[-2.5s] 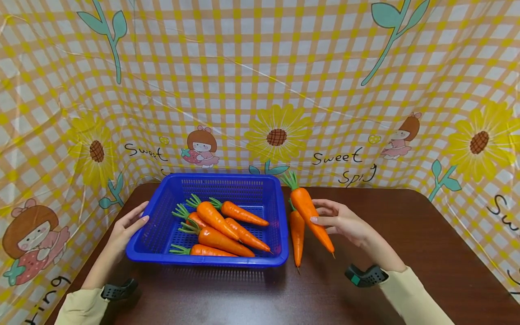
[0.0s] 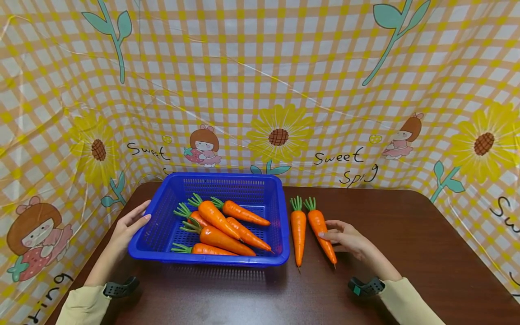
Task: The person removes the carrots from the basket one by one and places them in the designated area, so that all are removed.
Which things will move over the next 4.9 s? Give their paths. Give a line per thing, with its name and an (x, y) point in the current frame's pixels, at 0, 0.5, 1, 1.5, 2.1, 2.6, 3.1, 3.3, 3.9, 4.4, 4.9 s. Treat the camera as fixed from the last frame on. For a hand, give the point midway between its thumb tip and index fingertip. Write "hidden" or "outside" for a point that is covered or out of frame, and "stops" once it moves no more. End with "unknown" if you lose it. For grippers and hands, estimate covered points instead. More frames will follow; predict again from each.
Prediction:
orange carrot with green top: (321, 232) (315, 233) (312, 232) (308, 231) (304, 231) (297, 223) stops
right hand: (335, 228) (334, 229) (334, 228) (330, 228) (330, 227) (335, 226) (338, 220) (337, 217) (327, 209) (309, 205) (295, 203)

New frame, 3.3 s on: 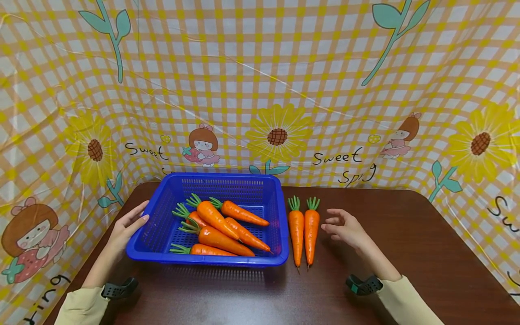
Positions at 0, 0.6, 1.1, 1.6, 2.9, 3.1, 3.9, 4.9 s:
right hand: (336, 217) (326, 209) (309, 205) (294, 203) (252, 203) (247, 204) (232, 202) (231, 192)

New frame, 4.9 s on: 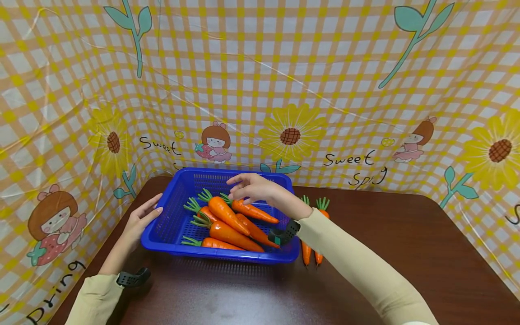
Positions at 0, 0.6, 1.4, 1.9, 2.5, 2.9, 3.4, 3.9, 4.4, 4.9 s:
right hand: (243, 190) (240, 189) (234, 195) (234, 200) stops

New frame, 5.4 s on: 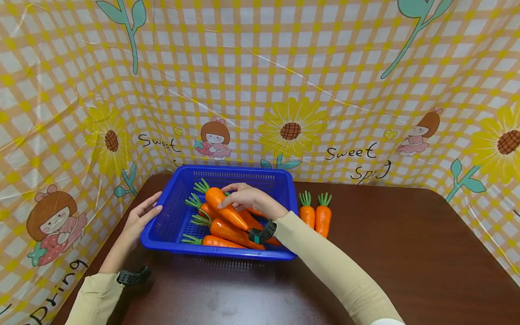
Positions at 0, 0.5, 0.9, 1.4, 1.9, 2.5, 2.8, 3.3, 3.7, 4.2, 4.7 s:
orange carrot with green top: (225, 208) (224, 208) (231, 207) (244, 202) (257, 201) (271, 203) (274, 206) (283, 206) (290, 207) (305, 208) (321, 214)
right hand: (234, 199) (233, 199) (239, 196) (252, 192) (266, 190) (280, 191) (284, 193) (294, 194) (302, 194) (316, 195) (333, 199)

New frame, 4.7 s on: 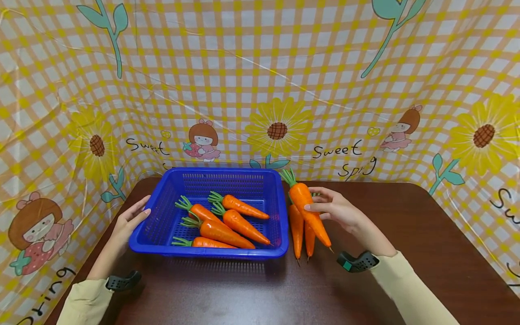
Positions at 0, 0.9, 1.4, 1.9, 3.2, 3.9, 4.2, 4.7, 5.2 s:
orange carrot with green top: (308, 211) (327, 212) (333, 218) (333, 223) (327, 224) stops
right hand: (319, 196) (344, 198) (347, 205) (347, 211) (345, 213) (345, 215) (348, 215) (351, 214) (354, 205)

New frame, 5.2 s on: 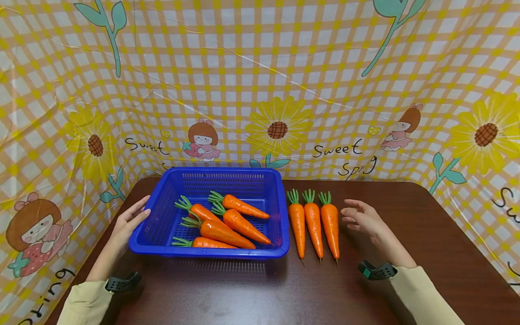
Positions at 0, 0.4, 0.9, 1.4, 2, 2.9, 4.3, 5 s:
right hand: (355, 204) (352, 197) (340, 194) (325, 193) (306, 189) (267, 190) (230, 195) (228, 209)

